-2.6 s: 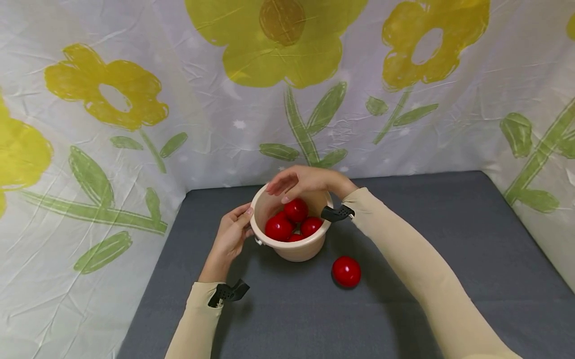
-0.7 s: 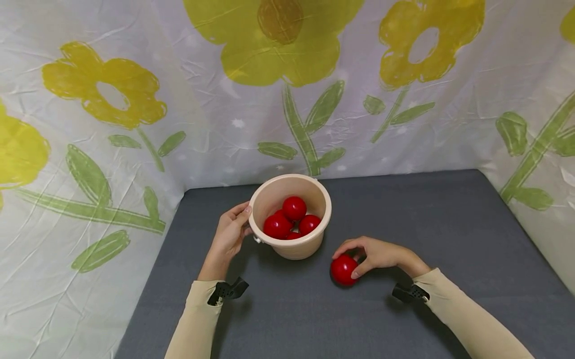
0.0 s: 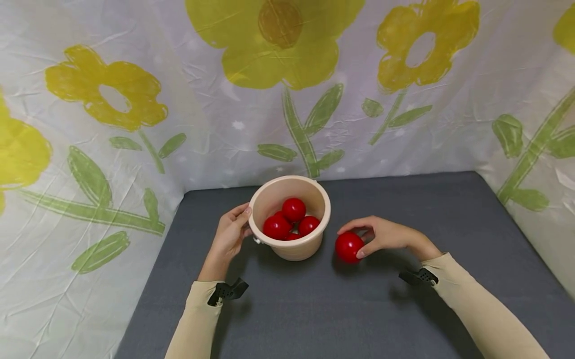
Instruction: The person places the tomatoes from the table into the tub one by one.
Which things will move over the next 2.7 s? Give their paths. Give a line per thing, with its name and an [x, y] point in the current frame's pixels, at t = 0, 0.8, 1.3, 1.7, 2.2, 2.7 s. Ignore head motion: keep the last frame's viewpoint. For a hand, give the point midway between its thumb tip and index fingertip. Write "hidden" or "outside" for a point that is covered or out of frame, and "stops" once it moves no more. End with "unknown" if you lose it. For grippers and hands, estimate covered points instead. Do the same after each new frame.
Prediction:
red tomato: [349, 247] [332, 194] [295, 185] [281, 190] [278, 200] [280, 203]
right hand: [342, 243] [325, 188] [289, 178] [275, 184] [272, 194] [273, 197]

